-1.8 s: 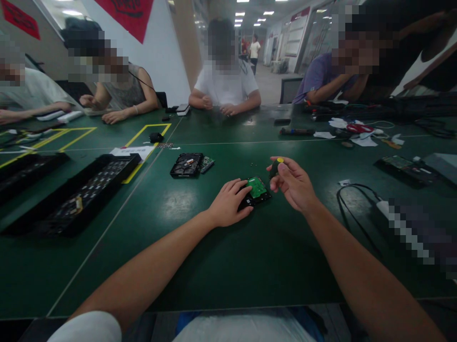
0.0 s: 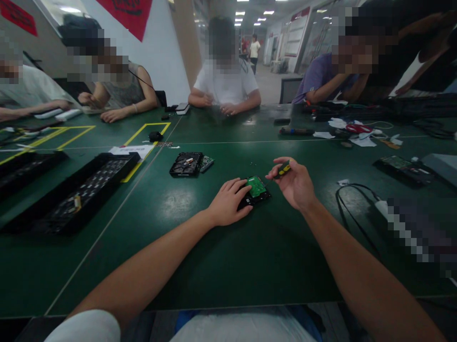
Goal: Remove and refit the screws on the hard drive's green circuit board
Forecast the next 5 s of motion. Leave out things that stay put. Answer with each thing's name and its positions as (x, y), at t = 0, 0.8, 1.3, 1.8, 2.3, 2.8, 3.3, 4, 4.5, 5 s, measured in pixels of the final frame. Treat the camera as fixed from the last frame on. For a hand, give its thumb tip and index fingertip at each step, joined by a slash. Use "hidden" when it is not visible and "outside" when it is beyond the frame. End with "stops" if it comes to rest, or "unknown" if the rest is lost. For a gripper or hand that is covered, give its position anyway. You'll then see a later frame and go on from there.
hard drive with green circuit board: (253, 193) (258, 201) stops
left hand: (251, 209)/(253, 187) (255, 222)/(261, 195) (262, 225)/(262, 194) stops
right hand: (291, 159)/(279, 162) (298, 155)/(285, 168) (293, 158)/(284, 164) (300, 158)/(283, 162) (288, 162)/(287, 166) (296, 158)/(287, 161) (299, 157)/(289, 163) (285, 155)/(283, 159) (286, 152)/(280, 158) (294, 149)/(284, 157)

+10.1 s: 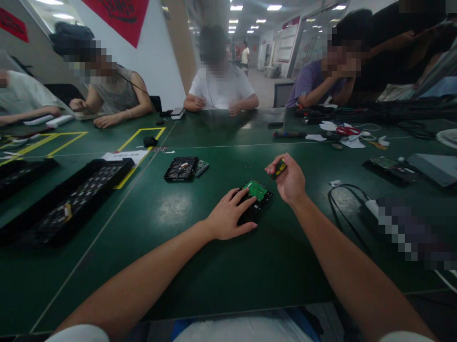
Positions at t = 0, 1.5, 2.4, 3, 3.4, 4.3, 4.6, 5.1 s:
right hand: (287, 151)/(276, 163) (288, 151)/(274, 164) (293, 151)/(276, 166) (287, 152)/(272, 166) (273, 158)/(274, 163) (287, 152)/(276, 165) (280, 154)/(269, 164) (290, 152)/(275, 164)

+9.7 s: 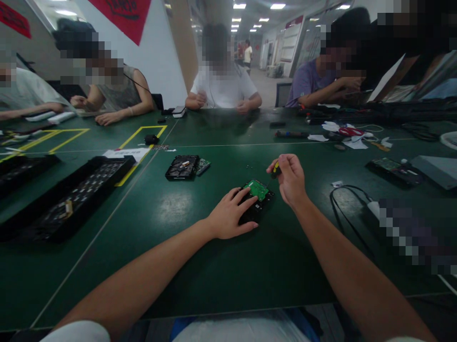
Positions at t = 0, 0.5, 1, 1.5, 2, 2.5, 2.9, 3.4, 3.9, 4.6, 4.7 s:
yellow and black screwdriver: (275, 170) (278, 171) (276, 170) (274, 173) (275, 172) (276, 173) (271, 172) (264, 169) (270, 172) (273, 169) (272, 168)
right hand: (282, 155)/(279, 161) (287, 154)/(281, 163) (287, 155)/(273, 161) (281, 157)/(275, 164) (287, 158)/(273, 164) (285, 158)/(279, 163) (275, 158)/(272, 162) (254, 155)/(261, 161) (263, 160)/(267, 167) (269, 156)/(271, 158) (268, 156)/(269, 158)

